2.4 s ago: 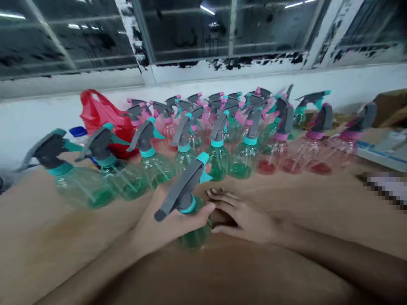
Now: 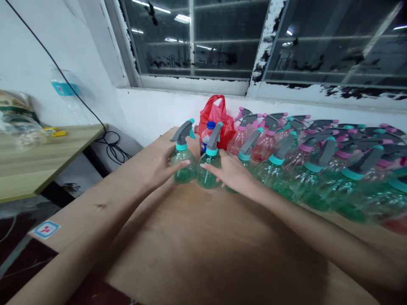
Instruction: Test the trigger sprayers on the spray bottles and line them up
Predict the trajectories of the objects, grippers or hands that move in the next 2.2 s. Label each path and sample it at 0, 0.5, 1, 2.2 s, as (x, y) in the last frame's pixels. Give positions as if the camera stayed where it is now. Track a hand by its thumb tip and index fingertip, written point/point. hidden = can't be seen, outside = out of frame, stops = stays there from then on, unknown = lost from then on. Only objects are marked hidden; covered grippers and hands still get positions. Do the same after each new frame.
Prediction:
green spray bottle with grey and teal trigger: (209, 164) (209, 180) (291, 261) (402, 230)
left hand: (191, 160)/(191, 144) (179, 181)/(168, 157) (312, 234)/(296, 195) (384, 212)/(376, 195)
right hand: (206, 164)/(210, 153) (200, 183)/(212, 164) (246, 269)/(241, 230) (347, 273)/(324, 222)

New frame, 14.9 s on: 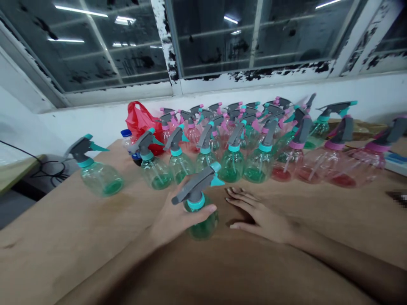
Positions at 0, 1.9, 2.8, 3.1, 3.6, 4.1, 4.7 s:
green spray bottle with grey and teal trigger: (200, 210) hidden (125, 170) stops
green spray bottle with grey and teal trigger: (153, 166) (151, 171) (153, 246) (193, 224) (203, 208) stops
right hand: (235, 228)/(226, 199) (144, 175)/(161, 155) (143, 267)/(166, 212) (191, 250)/(203, 202) (242, 216)/(236, 194) stops

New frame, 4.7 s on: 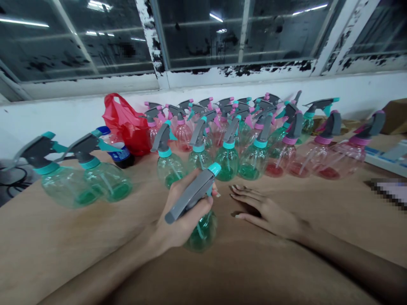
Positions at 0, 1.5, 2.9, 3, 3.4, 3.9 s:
left hand: (210, 196)/(218, 192) (209, 198)/(223, 177) (208, 200)/(219, 193) (209, 202)/(218, 197) (211, 200)/(224, 181) (212, 200)/(219, 198)

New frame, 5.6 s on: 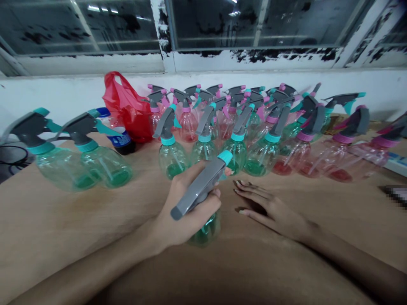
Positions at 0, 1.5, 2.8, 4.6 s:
left hand: (217, 194)/(231, 178) (214, 195)/(225, 186) (215, 192)/(230, 172) (214, 190)/(220, 188)

